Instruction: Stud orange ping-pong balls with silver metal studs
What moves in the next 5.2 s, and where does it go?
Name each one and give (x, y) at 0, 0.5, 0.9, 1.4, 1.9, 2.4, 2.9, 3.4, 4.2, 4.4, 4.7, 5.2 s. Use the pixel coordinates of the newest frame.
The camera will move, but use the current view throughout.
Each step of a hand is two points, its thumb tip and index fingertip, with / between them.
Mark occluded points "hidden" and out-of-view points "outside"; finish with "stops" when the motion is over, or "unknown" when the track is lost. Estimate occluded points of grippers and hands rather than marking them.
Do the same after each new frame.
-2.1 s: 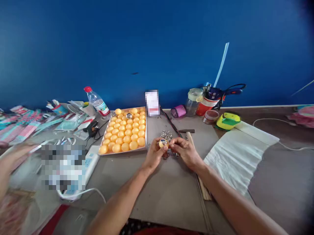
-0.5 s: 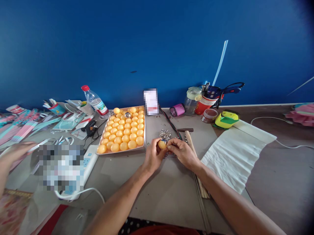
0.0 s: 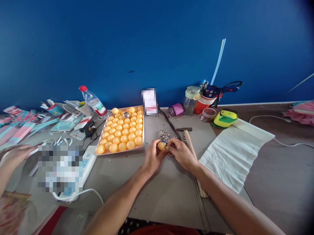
left hand: (167, 149)/(162, 142) (167, 149)/(162, 143) (169, 150)/(163, 144) (164, 144)/(160, 139) (164, 144)/(161, 139) (163, 143)/(160, 139) (164, 144)/(161, 139) (165, 145)/(161, 139) (166, 146)/(162, 139) stops
right hand: (167, 147)/(169, 148) (167, 148)/(170, 148) (166, 146)/(171, 148) (168, 148)/(166, 146) (163, 152)/(164, 153) (166, 149)/(165, 153) (172, 140)/(170, 142) (172, 141)/(170, 139) (166, 145)/(167, 144) stops

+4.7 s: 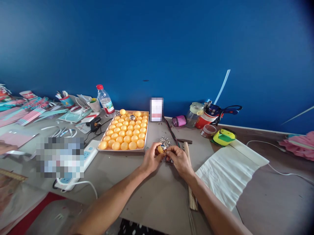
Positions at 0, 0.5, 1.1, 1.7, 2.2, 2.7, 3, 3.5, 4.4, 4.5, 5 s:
right hand: (166, 151)/(167, 152) (166, 149)/(168, 152) (166, 158)/(163, 156) (173, 149)/(172, 151) (167, 149)/(168, 148) (166, 151)/(166, 152) (166, 152)/(165, 154) (165, 151)/(167, 154) (169, 151)/(168, 154) (171, 149)/(169, 151) (172, 145)/(171, 148)

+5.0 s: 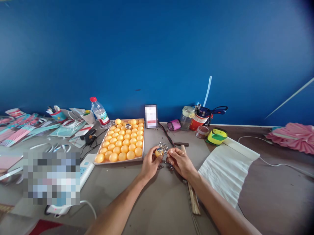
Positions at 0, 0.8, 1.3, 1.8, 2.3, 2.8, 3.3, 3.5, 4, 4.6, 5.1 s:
right hand: (170, 150)/(170, 153) (169, 154)/(169, 153) (168, 154)/(169, 155) (166, 155)/(167, 157) (164, 156)/(167, 157) (169, 154)/(168, 155) (168, 161)/(166, 161) (168, 159)/(167, 162) (164, 163)/(164, 163) (169, 154)/(166, 153) (166, 155)/(167, 155)

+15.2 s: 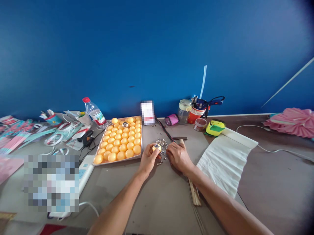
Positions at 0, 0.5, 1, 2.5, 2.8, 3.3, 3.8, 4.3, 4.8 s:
right hand: (169, 151)/(167, 154) (168, 146)/(169, 149) (164, 150)/(166, 152) (164, 150)/(168, 152) (167, 152)/(165, 152) (164, 157)/(165, 159) (166, 155)/(165, 157) (170, 150)/(168, 152) (166, 150)/(164, 148)

